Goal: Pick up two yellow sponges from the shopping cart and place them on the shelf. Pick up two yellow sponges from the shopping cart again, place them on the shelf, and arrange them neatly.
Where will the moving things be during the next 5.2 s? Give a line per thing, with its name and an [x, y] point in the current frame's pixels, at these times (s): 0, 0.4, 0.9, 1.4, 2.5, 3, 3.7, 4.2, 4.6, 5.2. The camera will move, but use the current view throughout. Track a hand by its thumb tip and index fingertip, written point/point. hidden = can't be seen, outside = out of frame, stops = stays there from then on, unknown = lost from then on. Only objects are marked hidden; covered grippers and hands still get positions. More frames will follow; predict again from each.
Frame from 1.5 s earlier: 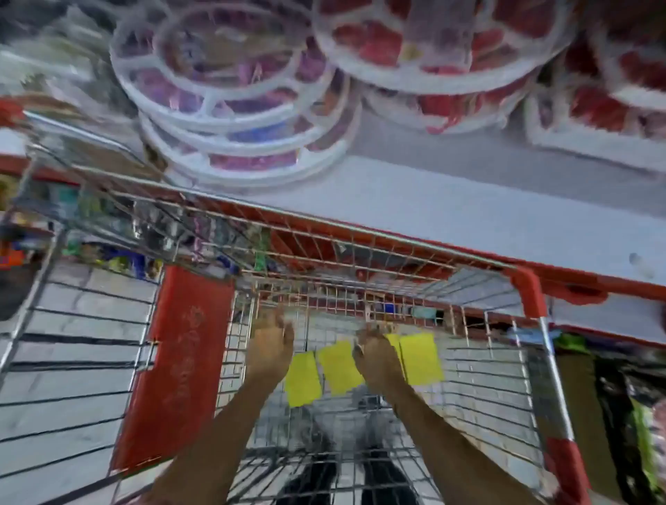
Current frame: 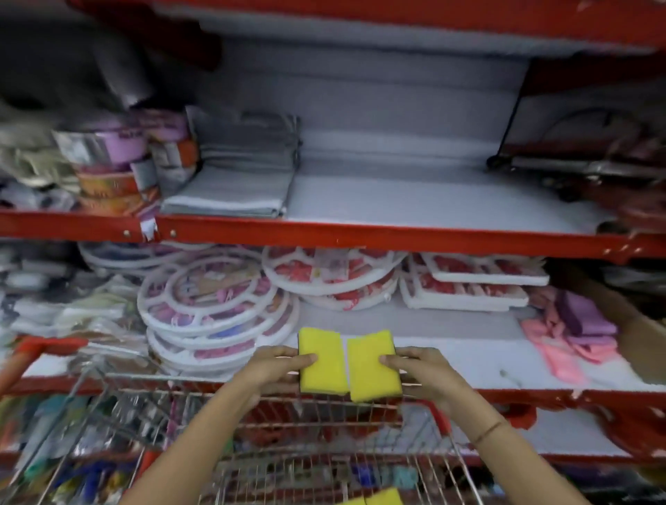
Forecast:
yellow sponge: [323, 361] [365, 229] [371, 200] [365, 205] hidden hidden [360, 211] stops
yellow sponge: [374, 365] [419, 232] [418, 200] [418, 208] hidden hidden [417, 214] stops
yellow sponge: [353, 502] [353, 502] [353, 502] [353, 502] [353, 502] outside [351, 497] [368, 370] [408, 254] [469, 192]
yellow sponge: [385, 499] [385, 499] [385, 499] [385, 499] [385, 499] outside [386, 493] [408, 376] [456, 265] [516, 193]
left hand: [317, 358]/[310, 359] [358, 226]/[349, 230] [371, 194]/[352, 199] [364, 182]/[346, 189] [345, 446]/[348, 447] outside [354, 501]/[338, 500] [368, 369]/[354, 368] [410, 251]/[389, 247] [466, 188]/[443, 171]
right hand: [382, 364]/[383, 361] [431, 226]/[425, 227] [422, 189]/[428, 197] [424, 188]/[432, 198] [396, 453]/[397, 464] outside/[407, 500] [390, 491]/[397, 491] [409, 372]/[417, 363] [457, 259]/[462, 255] [526, 186]/[525, 184]

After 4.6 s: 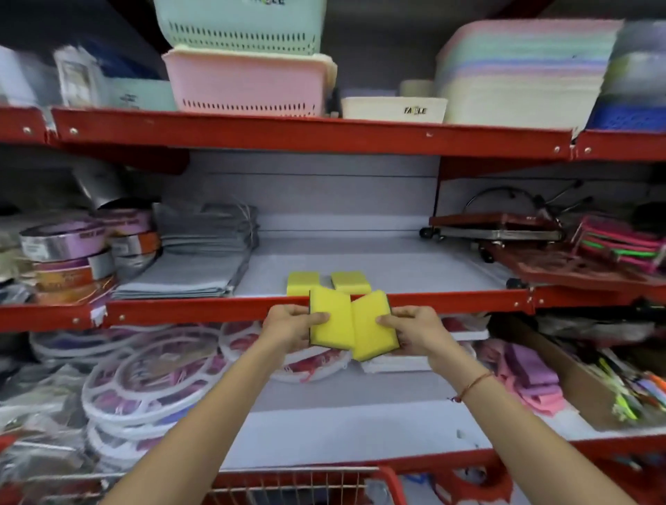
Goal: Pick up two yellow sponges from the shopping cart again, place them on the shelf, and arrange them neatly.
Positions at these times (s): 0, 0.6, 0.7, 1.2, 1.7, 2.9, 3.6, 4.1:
yellow sponge: [303, 283] [303, 283] [303, 283] [303, 283] [308, 282] [321, 283] stops
yellow sponge: [331, 319] [388, 260] [395, 262] [405, 275] [404, 275] [404, 275] [389, 279] [391, 281]
yellow sponge: [374, 325] [425, 259] [431, 262] [439, 274] [439, 275] [439, 275] [439, 275] [432, 274]
left hand: [332, 316]/[318, 314] [384, 258]/[367, 245] [392, 258]/[374, 246] [390, 260]/[377, 256] [316, 271]/[307, 256] [339, 274]/[326, 262] [350, 280]/[343, 269] [350, 279]/[343, 269]
right hand: [375, 320]/[384, 316] [433, 253]/[436, 251] [437, 256]/[440, 255] [437, 262]/[441, 265] [342, 273]/[342, 260] [362, 265]/[360, 257] [384, 280]/[381, 273] [431, 267]/[430, 267]

